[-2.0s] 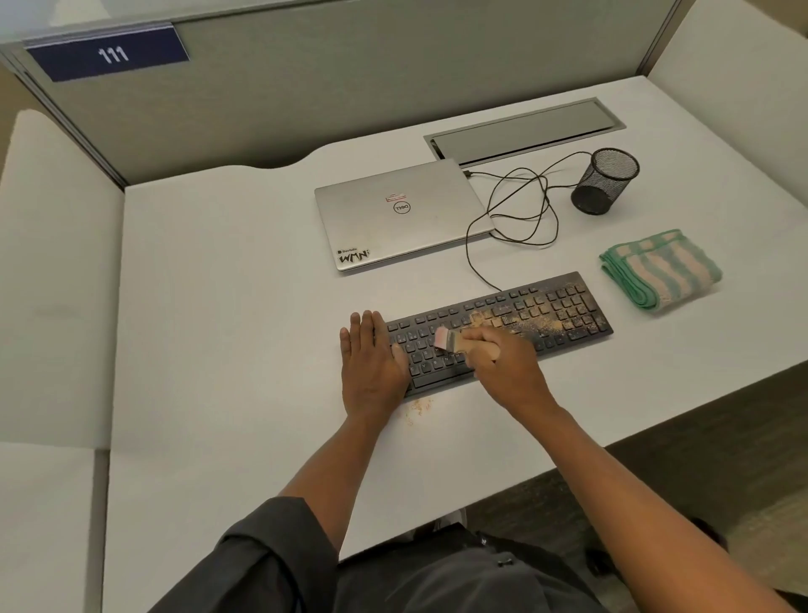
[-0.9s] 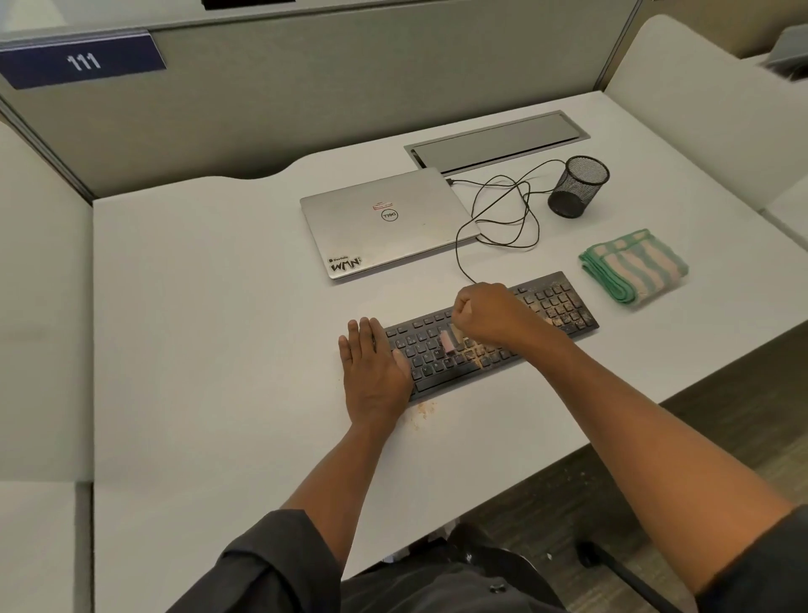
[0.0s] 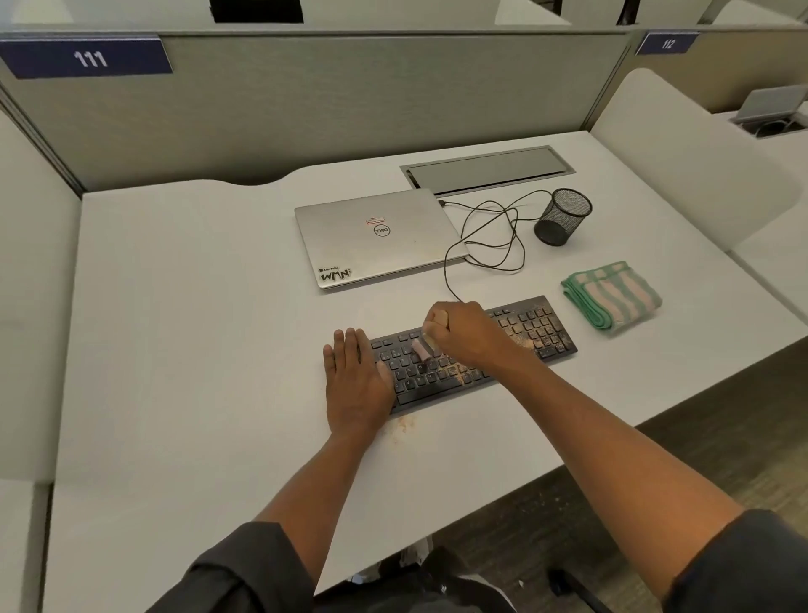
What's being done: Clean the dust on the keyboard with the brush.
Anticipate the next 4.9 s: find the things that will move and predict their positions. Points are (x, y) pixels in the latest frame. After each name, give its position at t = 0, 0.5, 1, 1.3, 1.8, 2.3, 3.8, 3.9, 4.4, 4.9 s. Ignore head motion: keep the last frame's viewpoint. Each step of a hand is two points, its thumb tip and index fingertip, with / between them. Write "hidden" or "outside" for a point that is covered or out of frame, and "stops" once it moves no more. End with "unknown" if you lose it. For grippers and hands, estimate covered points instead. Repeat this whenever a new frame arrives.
small wooden-handled paintbrush: (428, 343) (441, 361) (446, 353) (442, 372) (433, 361) (423, 361) (431, 359) (440, 356) (458, 346) (458, 332)
right hand: (432, 322)/(435, 337) (441, 334)/(442, 346) (448, 331)/(449, 342) (445, 343)/(448, 357) (436, 335)/(437, 350) (426, 342)/(426, 353) (439, 338)/(435, 350) (447, 334)/(445, 346) (462, 325)/(459, 337) (463, 310)/(458, 319)

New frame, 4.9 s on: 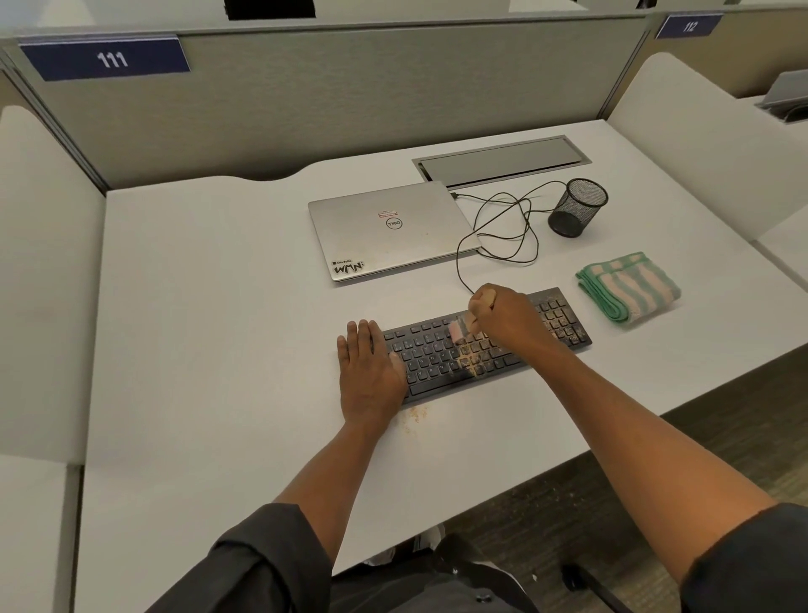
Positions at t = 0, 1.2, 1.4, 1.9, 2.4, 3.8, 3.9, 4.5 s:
small wooden-handled paintbrush: (470, 322) (462, 348) (454, 340) (453, 350) (450, 352) (467, 354) stops
right hand: (474, 300)/(469, 310) (459, 314)/(462, 328) (449, 312)/(455, 321) (439, 317)/(448, 324) (437, 314)/(447, 323) (468, 322)/(474, 341) (466, 320)/(473, 338) (465, 331)/(468, 347)

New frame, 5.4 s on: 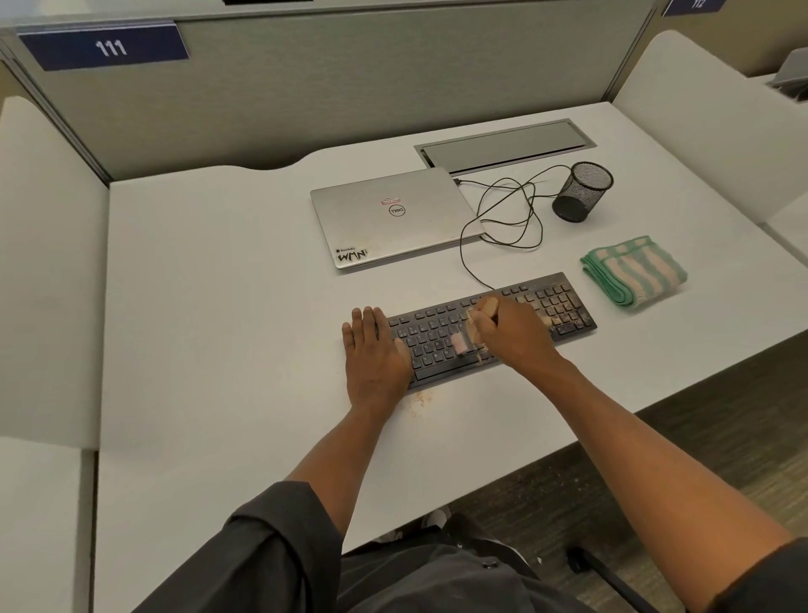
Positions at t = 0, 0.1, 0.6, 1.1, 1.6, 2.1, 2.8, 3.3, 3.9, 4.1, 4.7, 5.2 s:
small wooden-handled paintbrush: (472, 332) (475, 320) (463, 318) (461, 316) (475, 288) (470, 301) (484, 290) (480, 285) (492, 305) (486, 292) (485, 320) (490, 330)
left hand: (395, 340)/(372, 309) (394, 340)/(371, 310) (395, 340)/(372, 310) (397, 338)/(375, 307) (432, 329)/(412, 299) stops
right hand: (481, 310)/(478, 320) (484, 301)/(482, 311) (471, 304)/(468, 311) (474, 301)/(469, 308) (486, 265)/(483, 279) (475, 267)/(476, 285) (489, 260)/(486, 276) (481, 258)/(478, 273) (489, 264)/(494, 280) (490, 261)/(492, 279) (490, 293)/(491, 305) (490, 303)/(496, 317)

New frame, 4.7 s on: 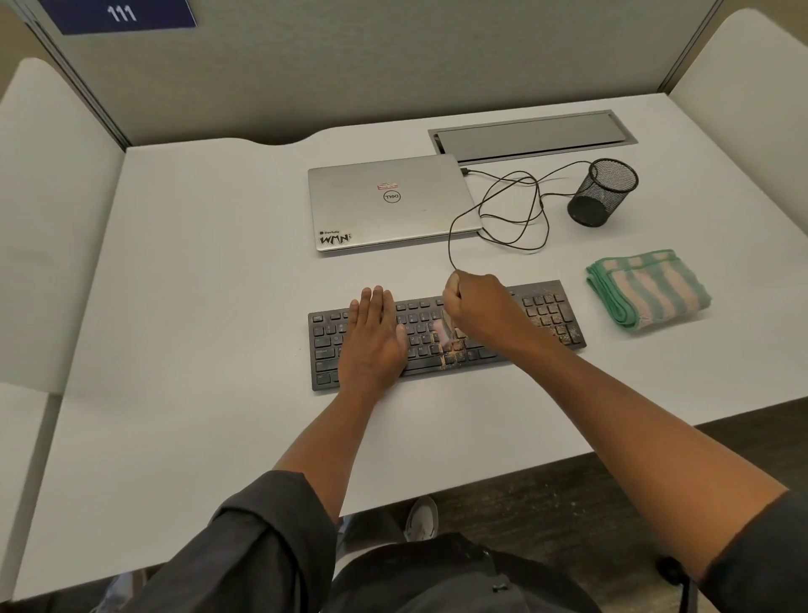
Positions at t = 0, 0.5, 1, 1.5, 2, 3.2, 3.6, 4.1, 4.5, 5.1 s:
small wooden-handled paintbrush: (447, 322) (449, 333) (449, 346) (452, 350) (468, 325) (468, 312) (471, 288) (473, 289) (476, 313) (476, 314)
right hand: (455, 294)/(456, 307) (453, 304)/(458, 321) (454, 312)/(463, 332) (461, 315)/(467, 336) (482, 301)/(478, 322) (472, 313)/(460, 319) (483, 286)/(469, 287) (479, 284)/(479, 301) (489, 288)/(486, 304) (493, 294)/(485, 313)

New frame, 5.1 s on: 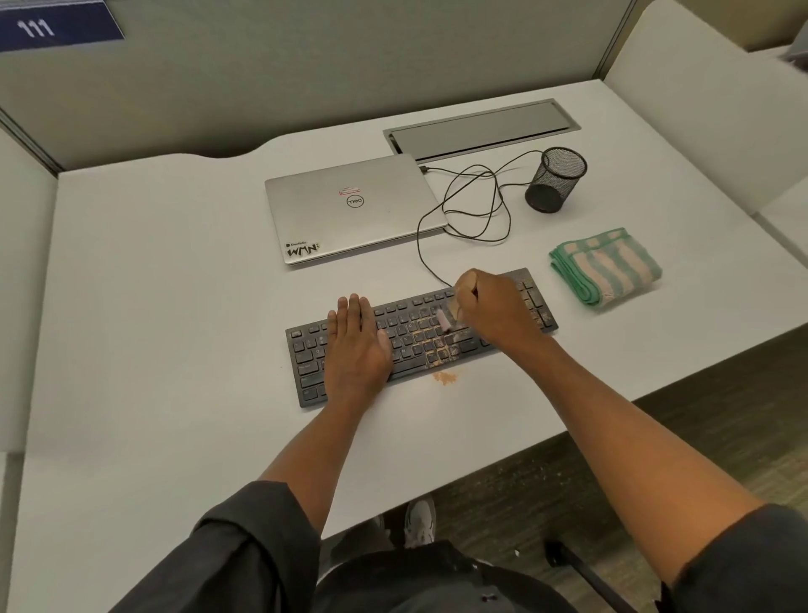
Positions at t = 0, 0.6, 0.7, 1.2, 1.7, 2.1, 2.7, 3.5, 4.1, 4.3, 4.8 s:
small wooden-handled paintbrush: (454, 311) (426, 322) (433, 318) (432, 314) (415, 329) (411, 322) (442, 325) (454, 326) (440, 324) (433, 313) (430, 322)
right hand: (468, 290)/(463, 309) (441, 309)/(437, 322) (446, 309)/(443, 324) (444, 308)/(433, 313) (433, 313)/(422, 323) (426, 323)/(410, 320) (464, 348)/(442, 321) (471, 349)/(454, 320) (460, 340)/(436, 322) (427, 337)/(429, 318) (437, 329)/(429, 320)

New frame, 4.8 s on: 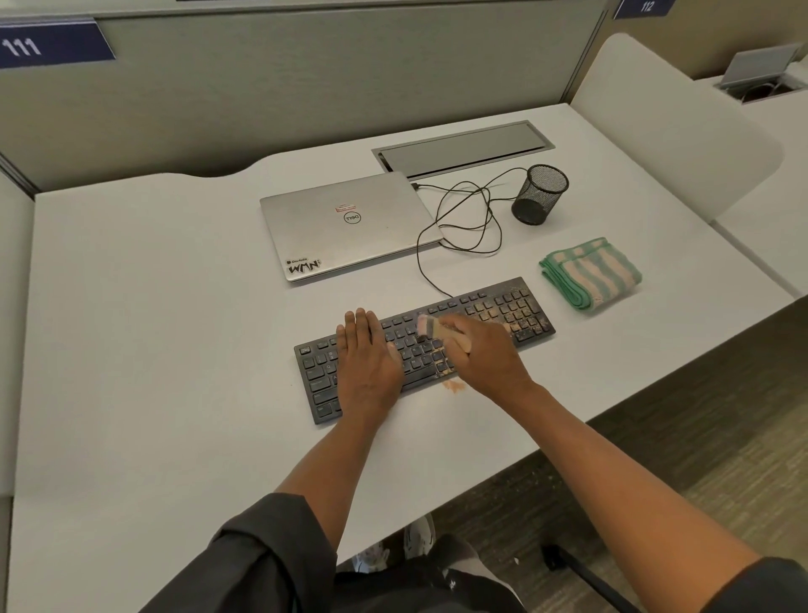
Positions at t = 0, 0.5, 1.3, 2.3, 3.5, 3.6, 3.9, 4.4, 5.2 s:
small wooden-handled paintbrush: (442, 331) (441, 337) (437, 335) (419, 317) (434, 343) (431, 338) (435, 353) (432, 343) (429, 354)
right hand: (450, 338)/(441, 329) (453, 345)/(442, 333) (447, 342)/(440, 334) (429, 305)/(424, 306) (429, 305)/(439, 325) (430, 304)/(434, 318) (431, 313)/(440, 337) (434, 312)/(437, 329) (433, 318)/(434, 339)

